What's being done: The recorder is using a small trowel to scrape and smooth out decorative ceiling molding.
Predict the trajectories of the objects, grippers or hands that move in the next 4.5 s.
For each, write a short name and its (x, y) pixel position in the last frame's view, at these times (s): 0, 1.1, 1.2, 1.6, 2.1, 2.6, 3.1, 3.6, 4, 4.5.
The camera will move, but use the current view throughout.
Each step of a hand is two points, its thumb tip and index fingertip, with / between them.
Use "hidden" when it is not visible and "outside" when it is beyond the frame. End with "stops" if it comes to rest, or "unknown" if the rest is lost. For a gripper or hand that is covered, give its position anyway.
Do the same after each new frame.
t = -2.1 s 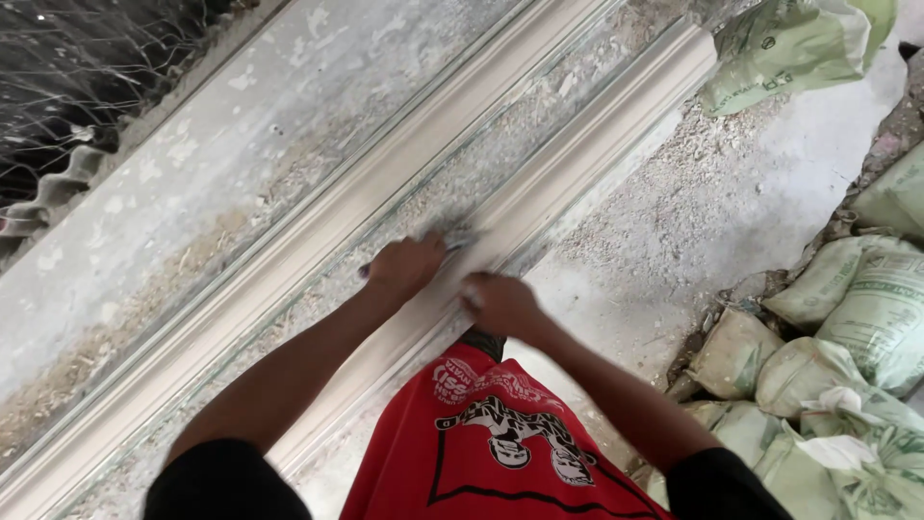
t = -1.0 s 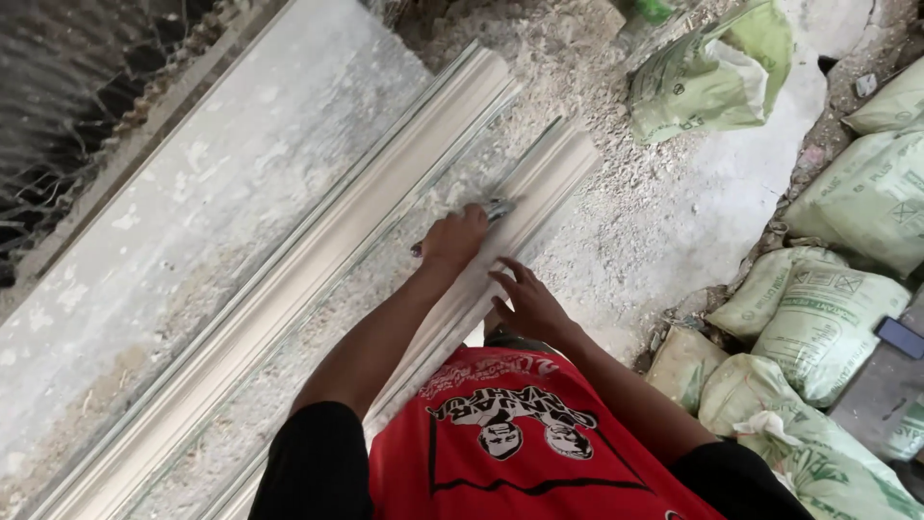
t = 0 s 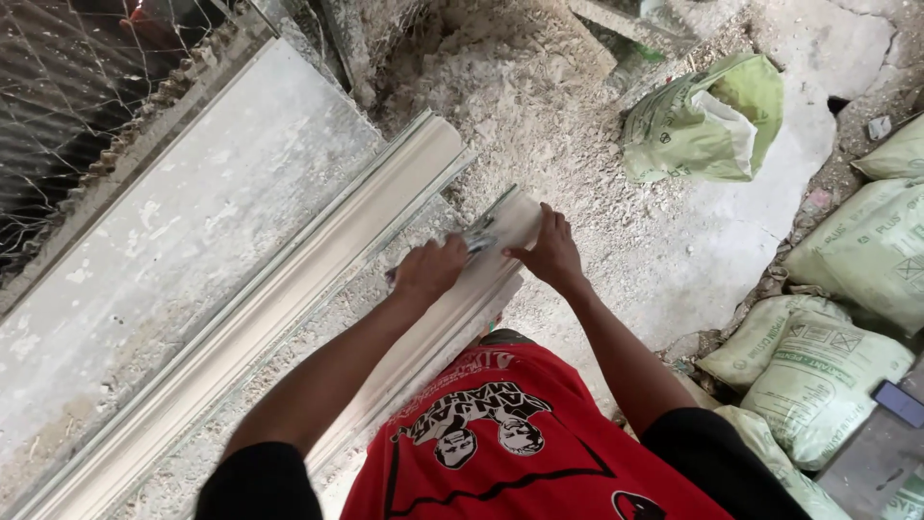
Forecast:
small metal trowel with purple handle: (462, 246) (499, 204) (518, 191) (357, 312) outside outside outside outside outside outside
left hand: (450, 258)/(452, 241) (490, 219)/(487, 213) (511, 201)/(505, 198) (367, 320)/(367, 307) outside outside outside outside outside outside
right hand: (504, 260)/(545, 203) (502, 250)/(542, 199) (504, 245)/(537, 193) (476, 241)/(507, 189) (425, 291)/(430, 248) outside outside outside outside outside

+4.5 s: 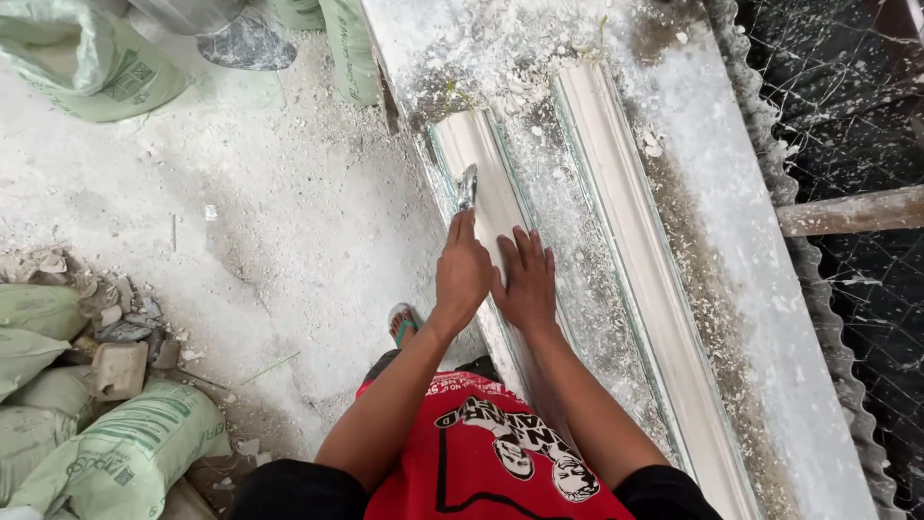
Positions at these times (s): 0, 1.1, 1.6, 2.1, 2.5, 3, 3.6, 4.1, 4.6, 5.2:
small metal trowel with purple handle: (466, 195) (466, 161) (468, 168) (448, 169) (455, 244) (454, 143) (437, 120) (437, 150) (446, 164) (445, 164)
left hand: (484, 257)/(472, 222) (469, 208)/(467, 179) (471, 210)/(468, 181) (452, 181)/(449, 156) (444, 282)/(441, 260) (409, 137)/(439, 131) (395, 93)/(410, 106) (394, 129)/(412, 139) (404, 142)/(419, 151) (406, 143)/(421, 156)
right hand: (495, 272)/(505, 237) (500, 266)/(510, 234) (502, 263)/(511, 231) (502, 265)/(510, 234) (496, 265)/(510, 233) (496, 257)/(526, 227) (514, 352)/(547, 379) (508, 343)/(541, 380) stops

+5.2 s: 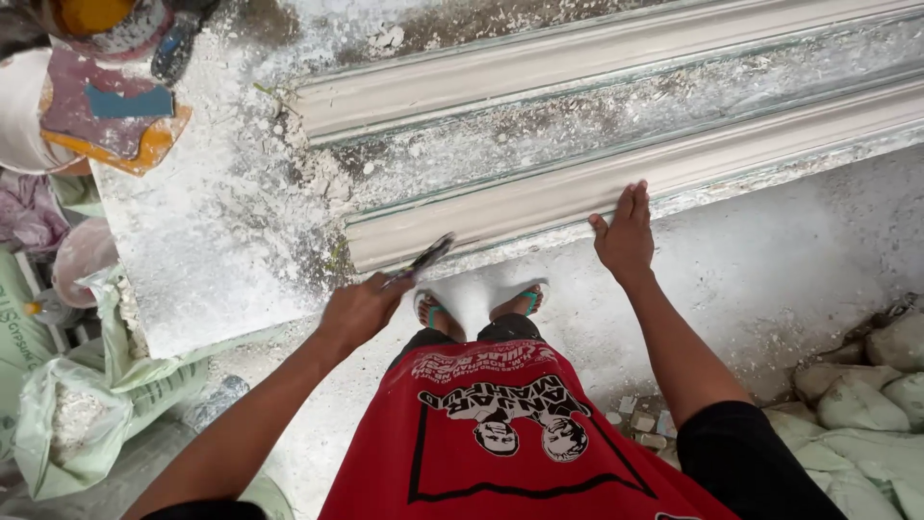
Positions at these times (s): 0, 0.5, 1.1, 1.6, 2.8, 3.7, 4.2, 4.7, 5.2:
small metal trowel with purple handle: (424, 260) (463, 247) (517, 230) (543, 218) (585, 218) (670, 204) (686, 198) (692, 185) (714, 195)
left hand: (403, 297)/(415, 283) (439, 288)/(450, 272) (496, 269)/(503, 254) (520, 256)/(529, 245) (563, 257)/(573, 239) (658, 249)/(661, 224) (669, 233)/(677, 220) (667, 217)/(687, 205) (699, 229)/(706, 215)
right hand: (593, 214)/(633, 186) (591, 217)/(631, 189) (590, 214)/(630, 185) (607, 220)/(618, 187) (747, 185)/(780, 165) (760, 195)/(779, 169) (771, 200)/(795, 163) (843, 181)/(873, 150) (868, 181)/(898, 151)

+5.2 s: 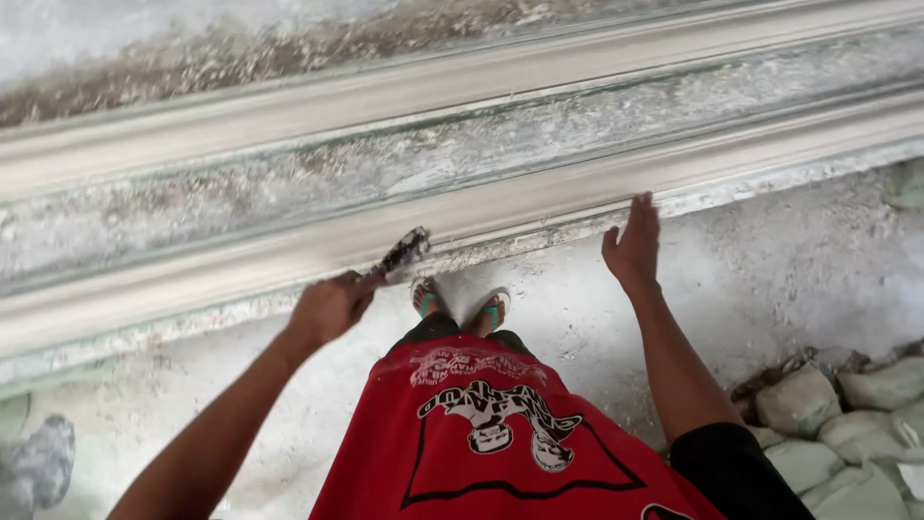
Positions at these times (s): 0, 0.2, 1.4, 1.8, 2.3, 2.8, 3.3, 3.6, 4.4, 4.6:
small metal trowel with purple handle: (399, 256) (460, 247) (563, 225) (597, 214) (650, 206) (710, 204) (783, 188) (779, 182) (850, 181) (857, 181)
left hand: (376, 294)/(390, 278) (434, 288)/(450, 273) (537, 257)/(553, 242) (574, 249)/(586, 230) (631, 242)/(640, 222) (685, 232)/(698, 216) (759, 220)/(769, 205) (755, 216)/(765, 199) (826, 216)/(836, 199) (832, 217)/(844, 197)
right hand: (616, 226)/(641, 195) (616, 229)/(637, 199) (667, 230)/(680, 199) (759, 198)/(796, 161) (769, 206)/(787, 168) (765, 214)/(790, 172) (851, 193)/(874, 160) (907, 180)/outside (923, 188)/outside (923, 192)/outside

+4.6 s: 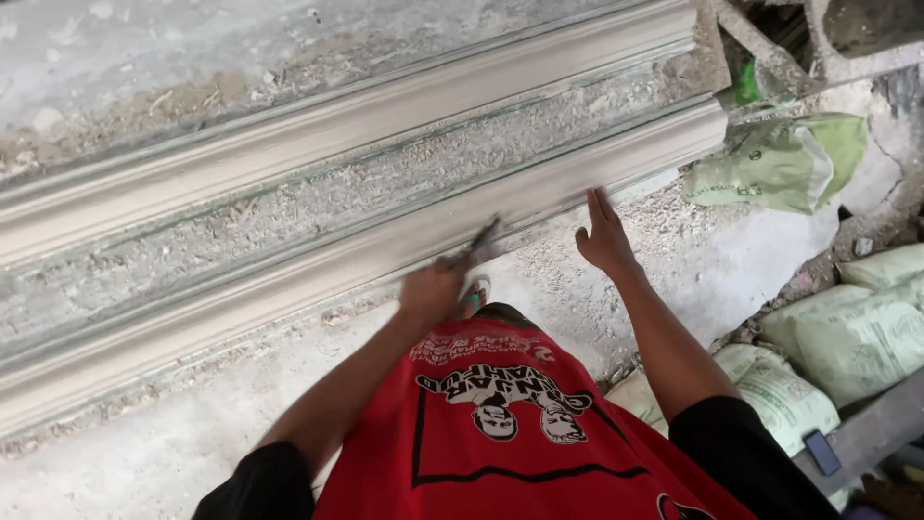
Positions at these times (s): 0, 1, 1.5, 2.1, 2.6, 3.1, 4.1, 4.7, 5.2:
small metal trowel with purple handle: (476, 241) (595, 202) (653, 188) (692, 175) (709, 167) (699, 168) (743, 159) (747, 149) (564, 245)
left hand: (459, 283)/(468, 260) (577, 241)/(583, 224) (638, 223)/(642, 206) (676, 217)/(683, 197) (692, 209)/(700, 189) (691, 210)/(691, 187) (726, 190)/(730, 181) (735, 177)/(742, 167) (569, 281)/(557, 252)
right hand: (581, 226)/(594, 184) (661, 200)/(660, 166) (739, 163)/(756, 133) (751, 154)/(752, 131) (762, 152)/(755, 132) (765, 153)/(756, 137) (750, 177)/(733, 155) (728, 176)/(729, 161) (728, 152)/(724, 146)

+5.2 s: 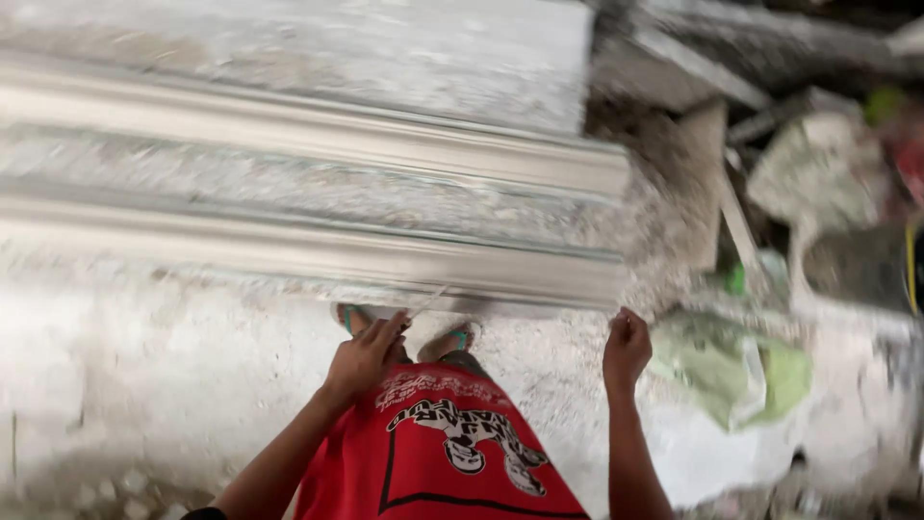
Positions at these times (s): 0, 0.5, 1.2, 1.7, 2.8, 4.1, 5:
small metal trowel with purple handle: (414, 311) (180, 393) outside outside outside outside outside
left hand: (400, 344)/(402, 312) (202, 423)/(179, 405) outside outside outside outside outside
right hand: (622, 317)/(624, 312) (365, 315)/(367, 310) outside/(24, 435) outside outside outside outside

